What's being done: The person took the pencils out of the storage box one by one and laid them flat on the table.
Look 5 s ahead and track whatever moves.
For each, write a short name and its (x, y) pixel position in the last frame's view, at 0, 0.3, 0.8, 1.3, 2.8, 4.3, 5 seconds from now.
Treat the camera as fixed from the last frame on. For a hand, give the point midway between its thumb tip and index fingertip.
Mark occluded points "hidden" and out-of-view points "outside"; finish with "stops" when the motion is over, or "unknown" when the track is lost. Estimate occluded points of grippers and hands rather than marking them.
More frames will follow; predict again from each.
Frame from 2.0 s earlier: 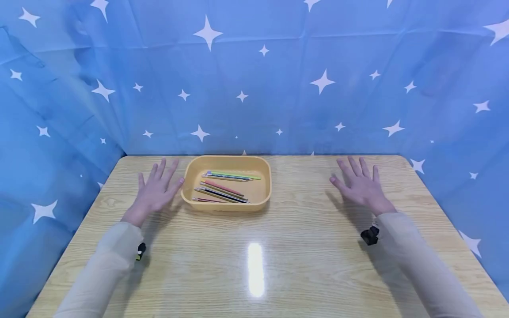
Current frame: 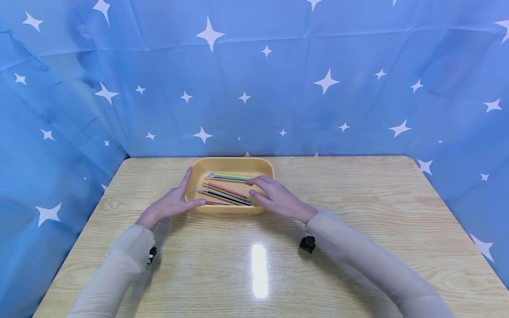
pink pencil: (227, 190) (227, 190) (227, 190) (226, 189) (235, 177) (311, 186) (332, 190)
right hand: (253, 188) (243, 188) (234, 189) (233, 190) (249, 182) (322, 192) (341, 195)

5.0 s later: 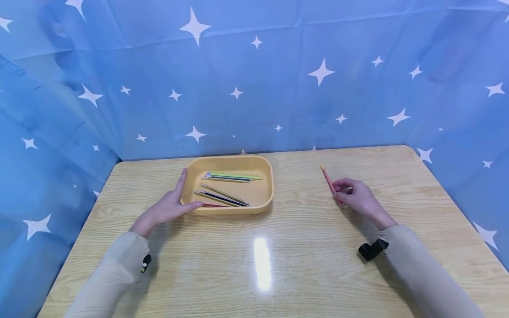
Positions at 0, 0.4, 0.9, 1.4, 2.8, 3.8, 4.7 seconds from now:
right hand: (340, 190) (340, 190) (341, 186) (327, 184) (263, 183) (235, 195) (233, 195)

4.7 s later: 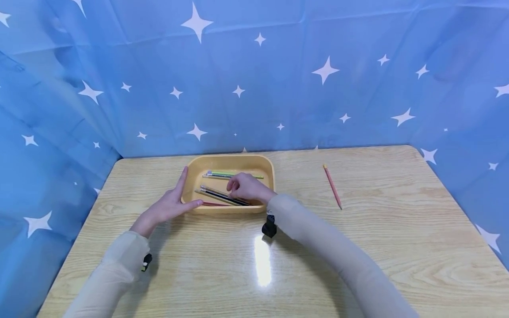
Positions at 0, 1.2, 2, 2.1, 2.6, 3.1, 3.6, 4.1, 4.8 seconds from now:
gold pencil with eraser: (225, 195) (225, 195) (226, 193) (226, 191) (232, 181) (253, 174) (276, 181) (300, 183) (333, 182)
right hand: (234, 195) (235, 195) (232, 192) (232, 190) (239, 181) (262, 175) (286, 182) (309, 183) (339, 182)

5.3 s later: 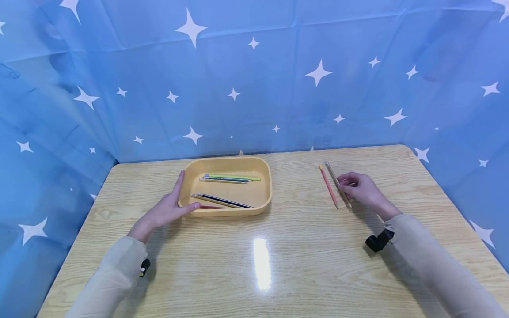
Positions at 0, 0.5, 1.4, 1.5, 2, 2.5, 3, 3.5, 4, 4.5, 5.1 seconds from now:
right hand: (346, 183) (344, 184) (343, 186) (343, 185) (337, 177) (314, 177) (282, 177) (246, 187) (230, 198) (227, 200) (227, 201)

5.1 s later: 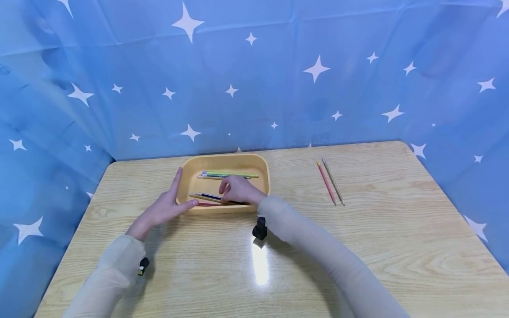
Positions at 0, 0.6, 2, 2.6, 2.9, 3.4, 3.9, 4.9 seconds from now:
dark blue pencil: (222, 199) (219, 187) (262, 157) (284, 174) (288, 182) (287, 188) stops
right hand: (225, 199) (221, 187) (264, 148) (286, 164) (291, 174) (290, 180) (287, 178) (287, 176)

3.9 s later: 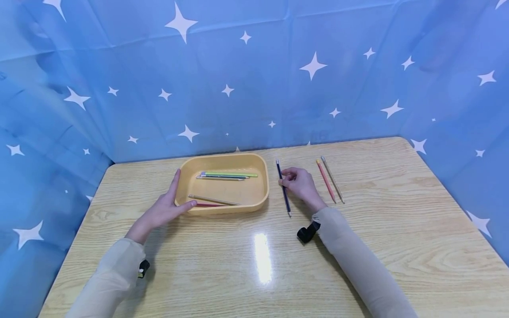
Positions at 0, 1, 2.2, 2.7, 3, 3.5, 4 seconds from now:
right hand: (286, 177) (285, 176) (250, 177) (234, 189) (227, 197) (222, 201) (223, 202)

